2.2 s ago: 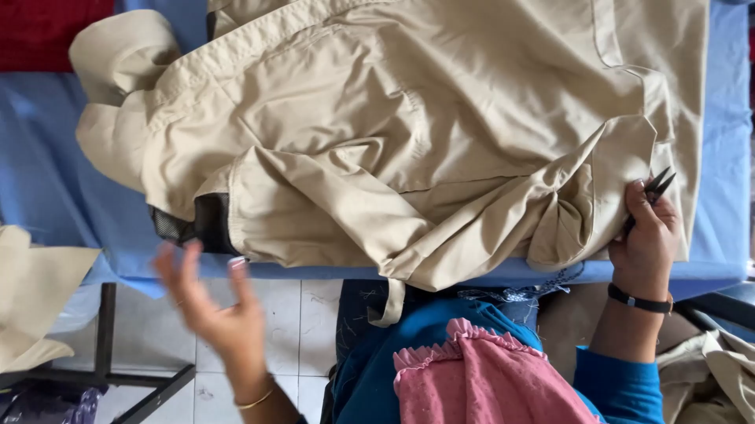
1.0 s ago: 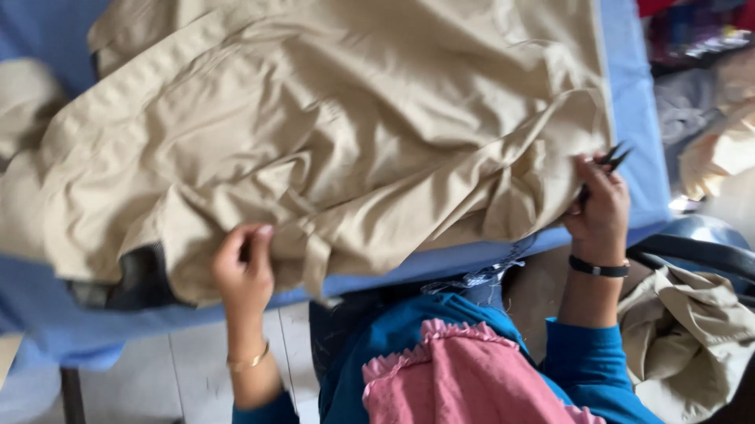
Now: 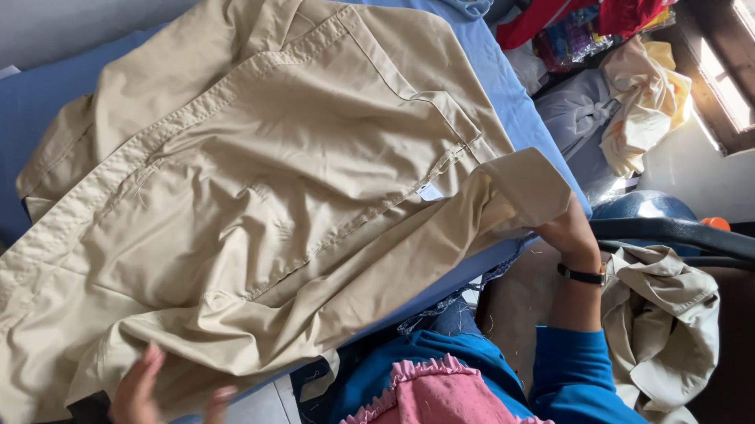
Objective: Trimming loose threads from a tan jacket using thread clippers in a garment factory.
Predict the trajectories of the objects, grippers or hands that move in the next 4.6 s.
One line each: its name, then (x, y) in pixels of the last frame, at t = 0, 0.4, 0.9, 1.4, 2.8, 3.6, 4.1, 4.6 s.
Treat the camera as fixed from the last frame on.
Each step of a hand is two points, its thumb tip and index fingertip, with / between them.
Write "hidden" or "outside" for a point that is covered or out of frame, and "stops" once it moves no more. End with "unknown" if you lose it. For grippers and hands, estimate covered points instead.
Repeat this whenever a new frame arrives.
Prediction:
tan jacket: (265, 218) (267, 210) (269, 207) (273, 225) (283, 224) (278, 221) (274, 220) (270, 220)
black thread clippers with blue cord: hidden hidden (578, 190) (503, 114) (567, 205) (407, 238) (302, 259) (304, 259)
left hand: (144, 378)/(159, 356) (191, 392)/(217, 358) (202, 400)/(198, 359) outside/(213, 404) unknown
right hand: (531, 187)/(528, 176) (546, 182)/(540, 179) (555, 174)/(531, 166) (479, 116)/(474, 109) (529, 221)/(555, 217) (531, 224)/(528, 222) (293, 270)/(296, 257) (293, 271)/(303, 258)

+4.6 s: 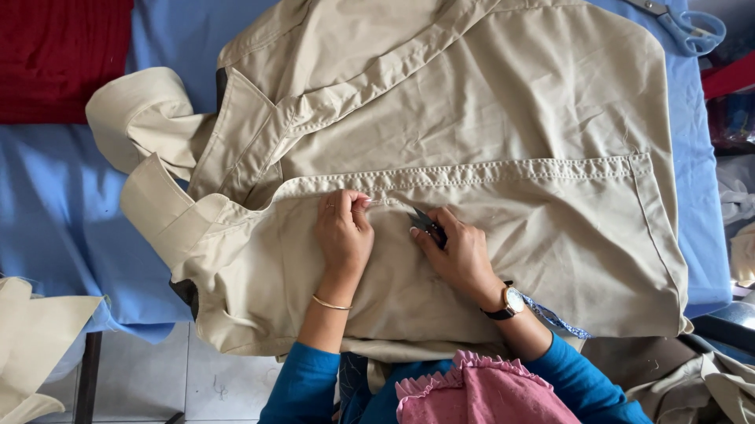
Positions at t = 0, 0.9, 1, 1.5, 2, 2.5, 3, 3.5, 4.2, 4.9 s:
black thread clippers with blue cord: (429, 226) (420, 222) (422, 219) (421, 219) (418, 218) (418, 217) (414, 217) (395, 212) (389, 211) (387, 213)
left hand: (366, 195)/(362, 205) (387, 204)/(386, 206) (386, 201)/(385, 206) (368, 192)/(364, 202) (381, 204)/(375, 196) (371, 192)/(372, 197) (365, 194)/(362, 204) (367, 196)/(365, 206) stops
right hand: (416, 233)/(428, 225) (411, 226)/(426, 212) (412, 226)/(428, 210) (411, 225)/(425, 210) (410, 226)/(424, 210) (412, 227)/(424, 210) (401, 226)/(418, 210) (387, 217)/(405, 210) (384, 221)/(401, 212) (383, 219)/(398, 210)

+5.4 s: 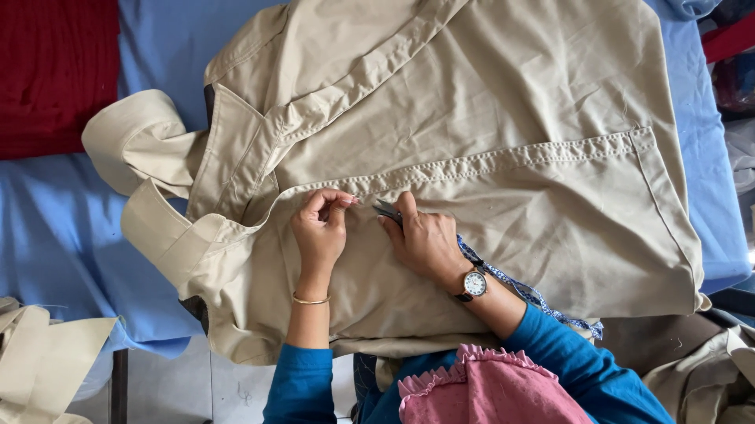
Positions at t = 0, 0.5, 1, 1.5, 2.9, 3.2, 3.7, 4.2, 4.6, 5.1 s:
black thread clippers with blue cord: (389, 212) (374, 212) (381, 207) (393, 200) (400, 186) (404, 185) (403, 189) (389, 221) (548, 204) (659, 154)
left hand: (344, 193)/(348, 202) (347, 193)/(350, 201) (346, 193)/(346, 198) (366, 215)/(360, 216) (294, 348)/(274, 331) (349, 223)/(329, 208) (328, 213)/(326, 217) (310, 245)/(320, 256) (307, 285)/(301, 280) (408, 235)/(408, 229)
right hand: (384, 220)/(401, 210) (373, 223)/(387, 210) (378, 215)/(388, 206) (388, 211)/(402, 201) (395, 191)/(411, 193) (399, 193)/(410, 185) (396, 195)/(407, 186) (382, 232)/(390, 210) (528, 209)/(540, 198) (635, 158)/(659, 155)

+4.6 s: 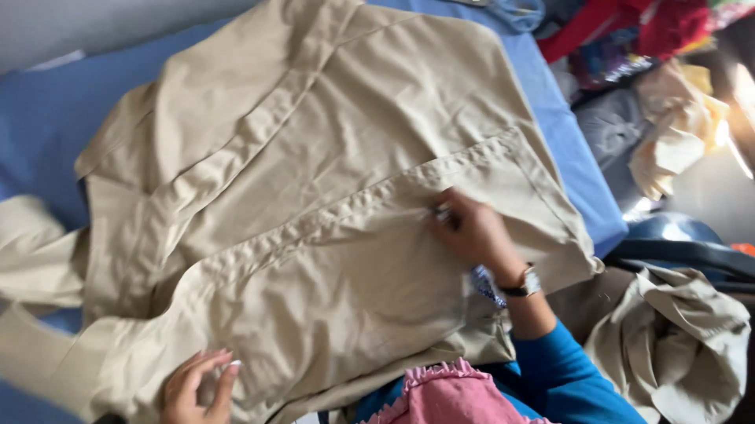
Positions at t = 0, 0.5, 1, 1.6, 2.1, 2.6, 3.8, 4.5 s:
black thread clippers with blue cord: (446, 216) (528, 148) (461, 211) (424, 218) (398, 236) (396, 234) (404, 226) (395, 237)
left hand: (234, 358)/(227, 355) (317, 282)/(316, 276) (440, 233)/(415, 188) (373, 234)/(374, 238) (375, 233)/(375, 240) (376, 233)/(376, 240) (381, 234)/(381, 234) (378, 235)/(377, 242)
right hand: (430, 224)/(438, 211) (511, 155)/(529, 149) (438, 230)/(441, 214) (407, 233)/(411, 219) (397, 247)/(411, 241) (397, 245)/(411, 240) (403, 236)/(416, 236) (399, 245)/(413, 243)

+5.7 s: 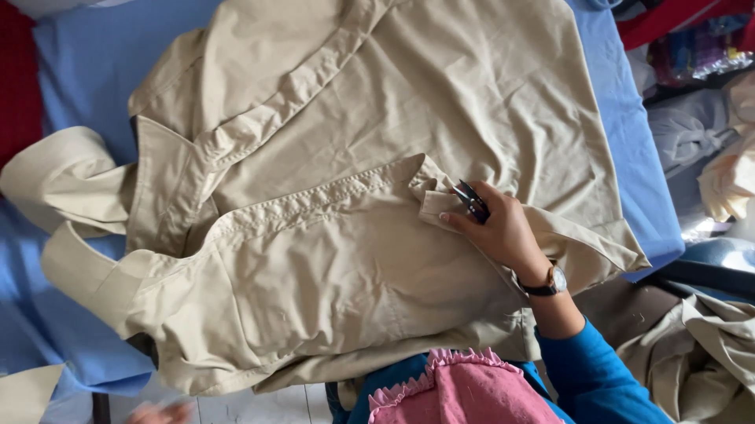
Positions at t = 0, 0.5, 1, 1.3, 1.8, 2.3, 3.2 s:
tan jacket: (354, 188) (355, 188) (356, 187) (353, 188) (357, 191) (360, 198) (379, 212)
black thread clippers with blue cord: (471, 201) (618, 160) (622, 154) (630, 154) (630, 152) (708, 172) (709, 229)
right hand: (446, 218)/(459, 200) (590, 155)/(601, 169) (595, 147)/(605, 160) (601, 147)/(605, 157) (604, 147)/(609, 153) (661, 192)/(673, 178) (671, 211)/(672, 213)

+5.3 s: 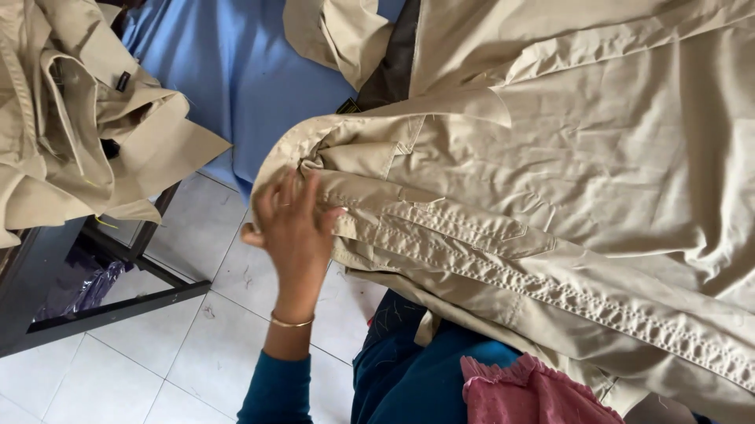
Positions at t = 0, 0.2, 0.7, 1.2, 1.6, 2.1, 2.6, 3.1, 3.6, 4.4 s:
tan jacket: (560, 194) (559, 183) (543, 193) (539, 196) (536, 198) (532, 196) (534, 197) (529, 196) stops
black thread clippers with blue cord: hidden (513, 300) (416, 200) (420, 193) (417, 198) (362, 207) (350, 202) (357, 202) (323, 213) (374, 175)
left hand: (342, 202)/(318, 177) (342, 201)/(344, 190) (333, 223)/(316, 200) (351, 203)/(342, 194) (340, 199)/(336, 199) (335, 199)/(331, 206) (338, 201)/(335, 208) (296, 203)/(301, 207) (291, 211)/(294, 212) (328, 283)/(334, 287)
right hand: (697, 366)/(694, 354) (503, 302)/(489, 292) (392, 195)/(389, 202) (396, 190)/(394, 198) (393, 195)/(392, 202) (363, 219)/(374, 208) (358, 211)/(372, 210) (361, 209)/(374, 210) (328, 220)/(342, 214) (371, 184)/(370, 195)

